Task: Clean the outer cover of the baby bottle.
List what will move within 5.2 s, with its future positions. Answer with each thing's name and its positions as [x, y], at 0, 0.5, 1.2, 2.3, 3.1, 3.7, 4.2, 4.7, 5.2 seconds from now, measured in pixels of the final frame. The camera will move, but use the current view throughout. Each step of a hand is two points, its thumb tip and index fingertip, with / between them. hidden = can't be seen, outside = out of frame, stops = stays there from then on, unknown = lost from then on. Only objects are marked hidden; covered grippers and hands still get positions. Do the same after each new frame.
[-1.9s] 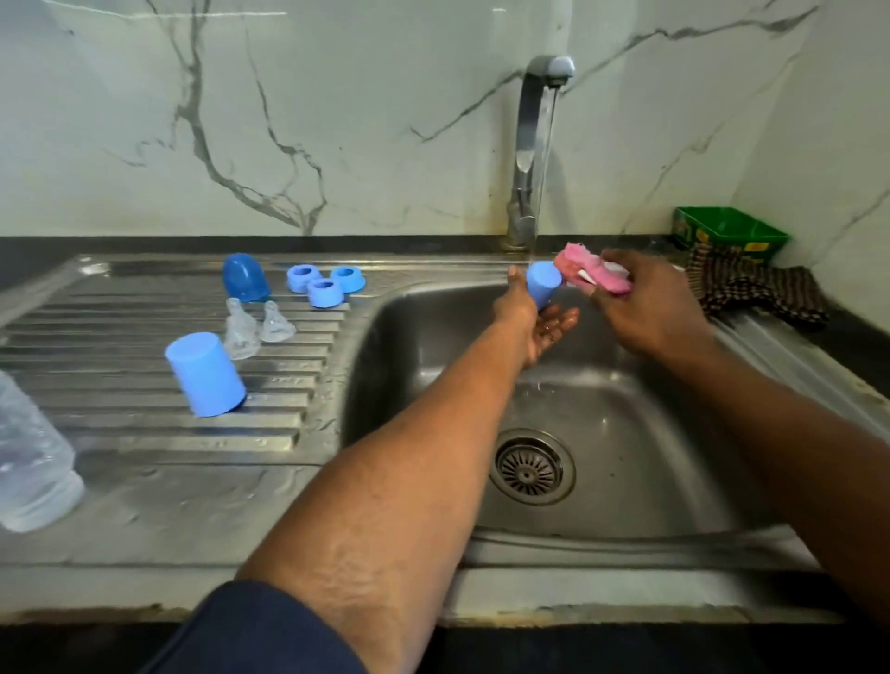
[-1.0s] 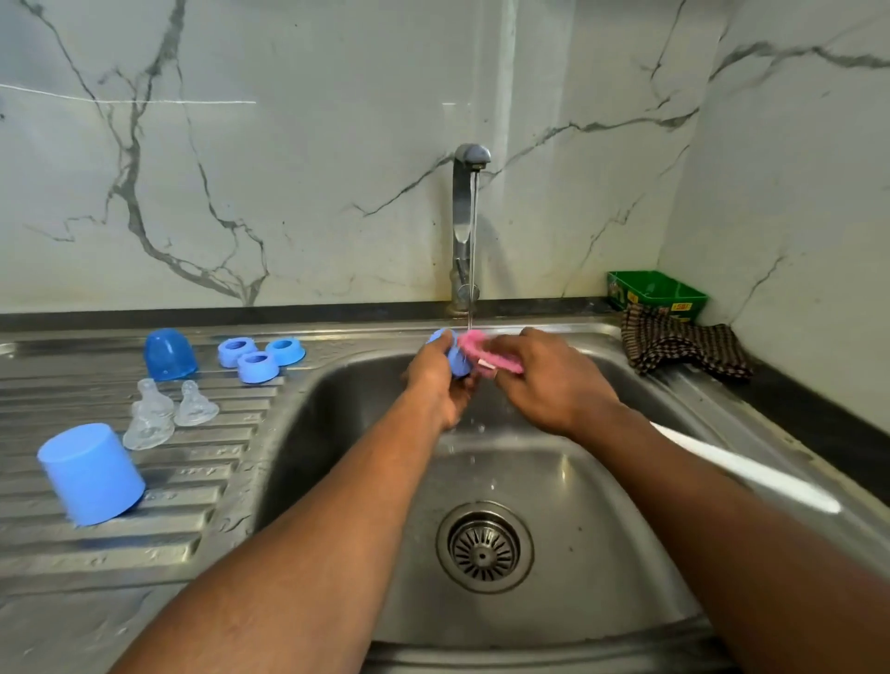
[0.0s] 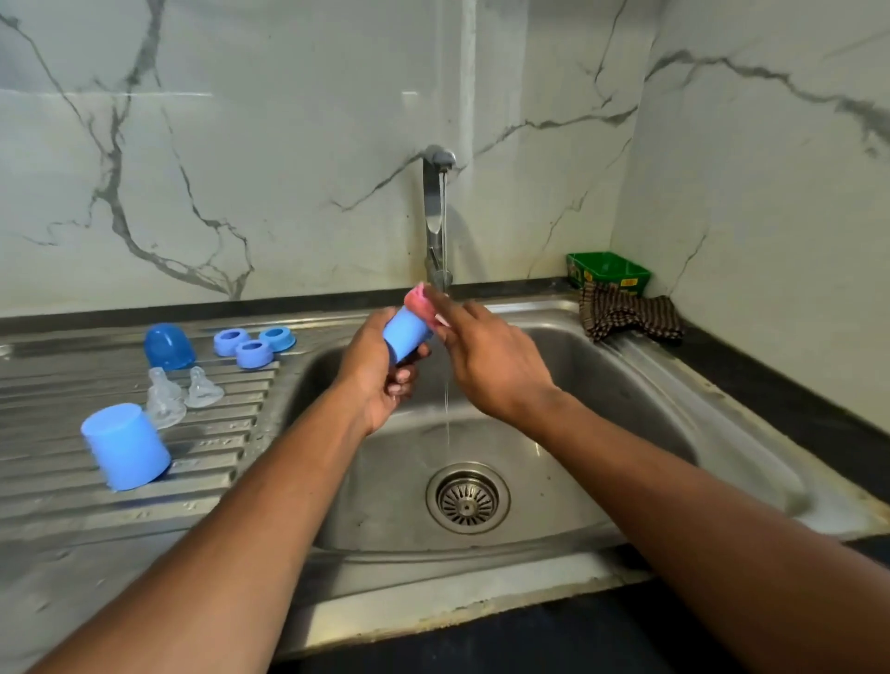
small light blue bottle cap: [405, 333] [410, 327] [407, 328] [407, 309] [407, 312] [411, 310] [378, 314] [419, 316] [443, 334]
pink sponge bottle brush with white handle: [432, 311] [411, 349] [438, 308] [441, 307] [450, 297] [419, 328] [412, 308] [462, 336] [485, 338]
left hand: [394, 311]/[420, 331] [399, 320]/[419, 313] [427, 343]/[387, 301] [390, 309]/[422, 313] [407, 302]/[438, 305] [400, 288]/[431, 329] [355, 267]/[409, 311] [418, 312]/[418, 303] [459, 347]/[441, 316]
right hand: [440, 326]/[422, 278] [424, 357]/[392, 323] [442, 318]/[415, 283] [439, 324]/[410, 282] [446, 311]/[426, 259] [414, 336]/[385, 291] [405, 317]/[378, 265] [444, 343]/[437, 340] [481, 332]/[474, 344]

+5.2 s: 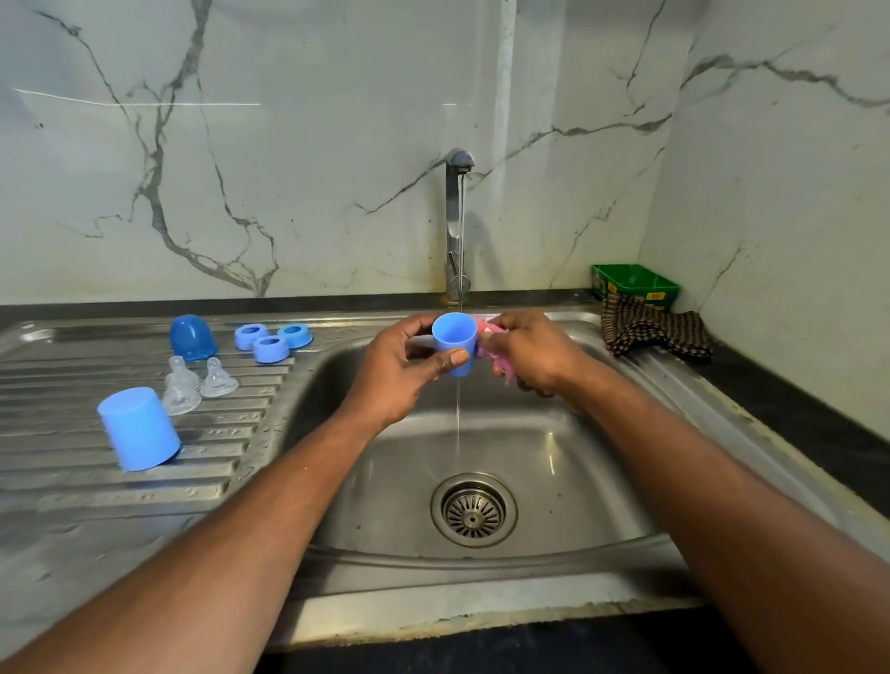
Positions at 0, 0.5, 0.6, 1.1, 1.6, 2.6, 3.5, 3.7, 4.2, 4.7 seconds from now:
small light blue bottle cap: [455, 341] [406, 325] [405, 324] [417, 340] [398, 347] [378, 321] [416, 356] [394, 350] [420, 346] [438, 363]
pink sponge bottle brush with white handle: [496, 347] [457, 315] [455, 322] [456, 330] [436, 326] [426, 341] [457, 337] [445, 360] [472, 346] [494, 360]
left hand: [469, 355]/[454, 323] [396, 322]/[404, 327] [393, 322]/[417, 335] [397, 329]/[424, 340] [393, 333]/[422, 352] [382, 311]/[406, 323] [430, 387]/[405, 348] [401, 370]/[405, 335] [429, 376]/[432, 329] [449, 394]/[445, 350]
right hand: [493, 341]/[486, 353] [446, 315]/[446, 272] [445, 330]/[441, 288] [444, 327]/[431, 309] [434, 330]/[415, 297] [415, 338]/[410, 304] [442, 350]/[447, 331] [434, 369]/[428, 355] [448, 345]/[490, 342] [481, 364]/[473, 368]

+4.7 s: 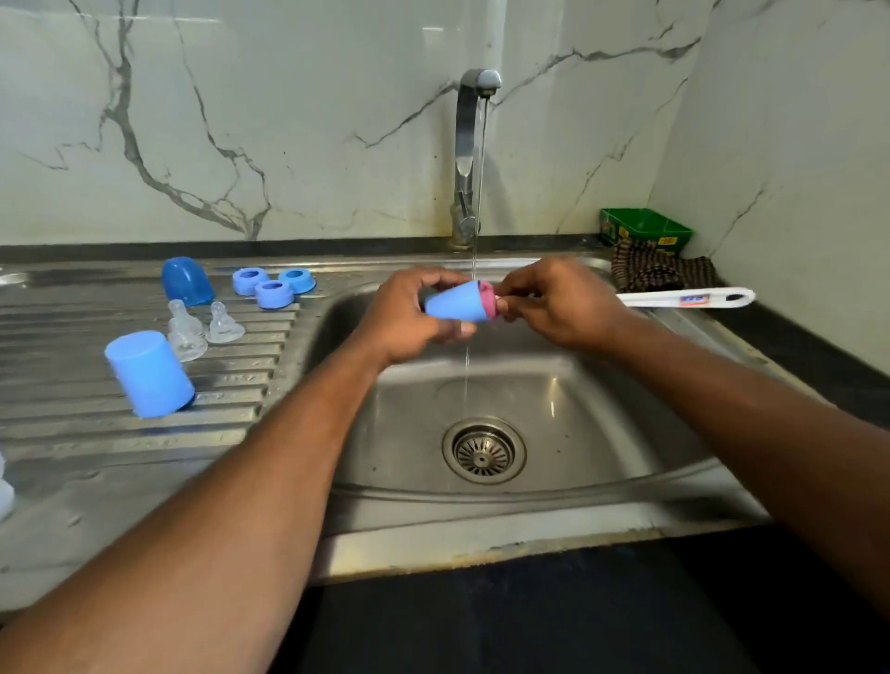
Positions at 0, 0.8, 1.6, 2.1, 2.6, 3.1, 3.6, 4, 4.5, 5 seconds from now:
small light blue bottle cap: [456, 303] [466, 322] [455, 264] [451, 294] [433, 265] [462, 262] [451, 284] [454, 276] [424, 271] [472, 282]
pink sponge bottle brush with white handle: [515, 300] [503, 338] [502, 321] [512, 303] [503, 289] [503, 285] [506, 296] [503, 281] [514, 291] [647, 334]
left hand: [468, 335]/[462, 290] [485, 305]/[479, 309] [445, 251]/[456, 224] [459, 280]/[446, 284] [430, 204]/[428, 249] [458, 247]/[454, 229] [466, 254]/[449, 265] [458, 256]/[448, 252] [428, 255]/[420, 248] [474, 271]/[477, 249]
right hand: [501, 304]/[493, 309] [500, 324]/[498, 330] [480, 300]/[478, 306] [485, 288]/[487, 291] [482, 276]/[485, 274] [497, 280]/[499, 289] [488, 291]/[487, 286] [484, 272]/[494, 285] [488, 286]/[495, 292] [509, 299]/[513, 293]

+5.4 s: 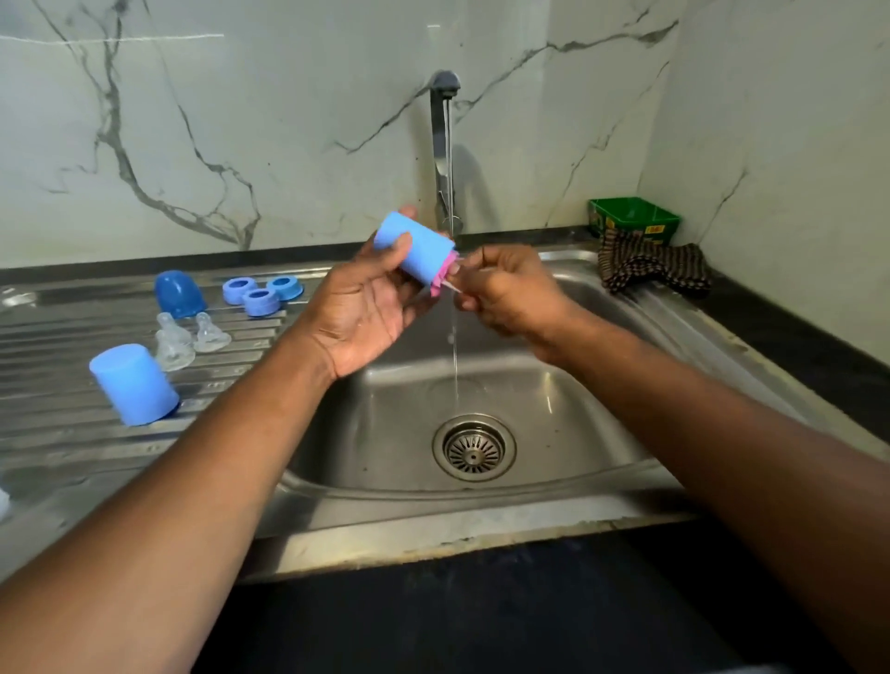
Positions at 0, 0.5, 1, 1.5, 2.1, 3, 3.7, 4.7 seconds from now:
small light blue bottle cap: [416, 249] [439, 260] [421, 279] [350, 230] [451, 263] [444, 257] [456, 283] [462, 295]
pink sponge bottle brush with white handle: [458, 289] [488, 308] [485, 285] [477, 286] [505, 276] [510, 270] [530, 269] [518, 280]
left hand: [419, 234]/[428, 217] [429, 252]/[433, 229] [425, 254]/[425, 260] [349, 214]/[335, 218] [444, 246]/[465, 250] [453, 238]/[443, 256] [483, 285]/[458, 273] [485, 299]/[456, 290]
right hand: [454, 271]/[461, 281] [470, 282]/[476, 293] [462, 280]/[467, 273] [483, 283]/[487, 294] [516, 288]/[521, 295] [524, 284]/[533, 290] [513, 284]/[538, 279] [512, 294]/[532, 284]

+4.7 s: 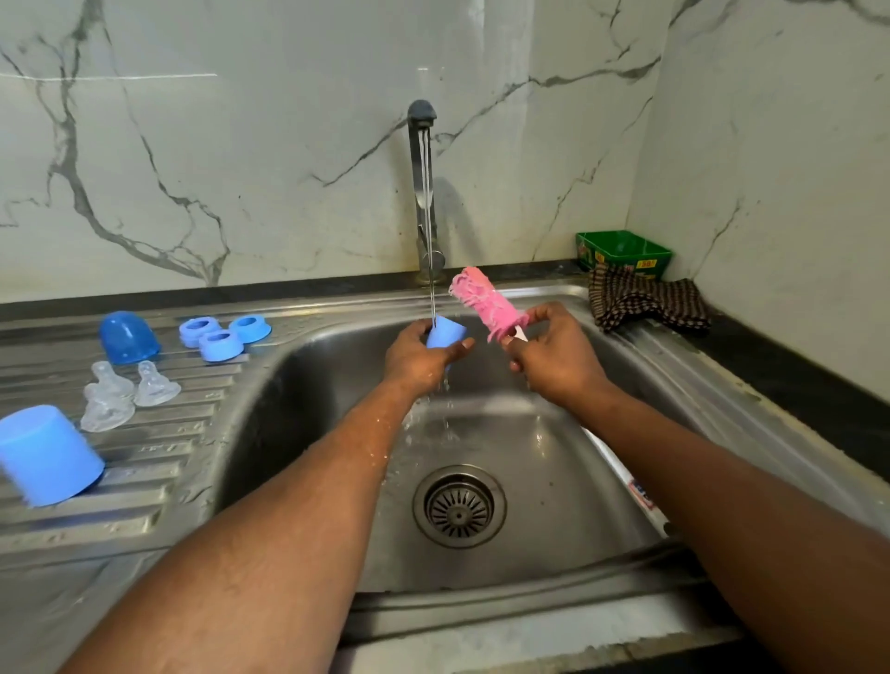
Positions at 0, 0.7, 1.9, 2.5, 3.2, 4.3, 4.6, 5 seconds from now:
small light blue bottle cap: [445, 333] [432, 336] [442, 338] [450, 289] [432, 296] [458, 303] [461, 348] [527, 335]
pink sponge bottle brush with white handle: [503, 320] [500, 320] [483, 325] [520, 313] [515, 311] [498, 313] [521, 302] [654, 257]
left hand: [470, 339]/[438, 328] [460, 334]/[425, 325] [464, 346]/[423, 323] [467, 306]/[438, 280] [449, 295]/[426, 242] [491, 323]/[476, 293] [491, 378]/[455, 333] [547, 369]/[519, 309]
right hand: [497, 335]/[519, 324] [500, 333]/[517, 320] [491, 338]/[489, 320] [512, 342]/[498, 322] [514, 336]/[502, 310] [490, 331]/[492, 297] [542, 334]/[513, 286] [664, 288]/[654, 260]

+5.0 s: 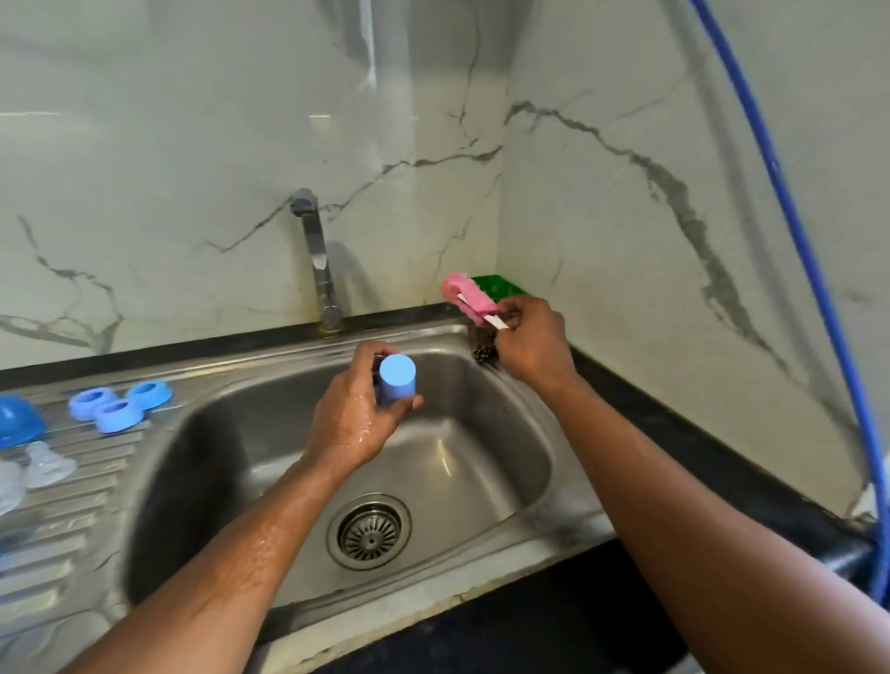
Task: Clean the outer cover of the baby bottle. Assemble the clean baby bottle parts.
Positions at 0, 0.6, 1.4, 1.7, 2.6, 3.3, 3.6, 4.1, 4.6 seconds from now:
small light blue bottle cap: [398, 379] [382, 381] [205, 437] [79, 440] outside outside stops
pink sponge bottle brush with white handle: [485, 313] [565, 370] [565, 370] hidden hidden hidden hidden hidden hidden
left hand: [421, 403]/[394, 358] [406, 397]/[374, 355] [167, 524]/[142, 466] [142, 539]/[69, 465] outside outside outside [132, 442]/[133, 411] [77, 448]/[55, 408]
right hand: [500, 332]/[494, 310] [434, 335]/[439, 338] [187, 455]/[208, 405] [67, 468]/[97, 399] outside [102, 422]/[94, 426] [117, 429]/[110, 430] [202, 407]/[197, 397] [145, 406]/[125, 379]

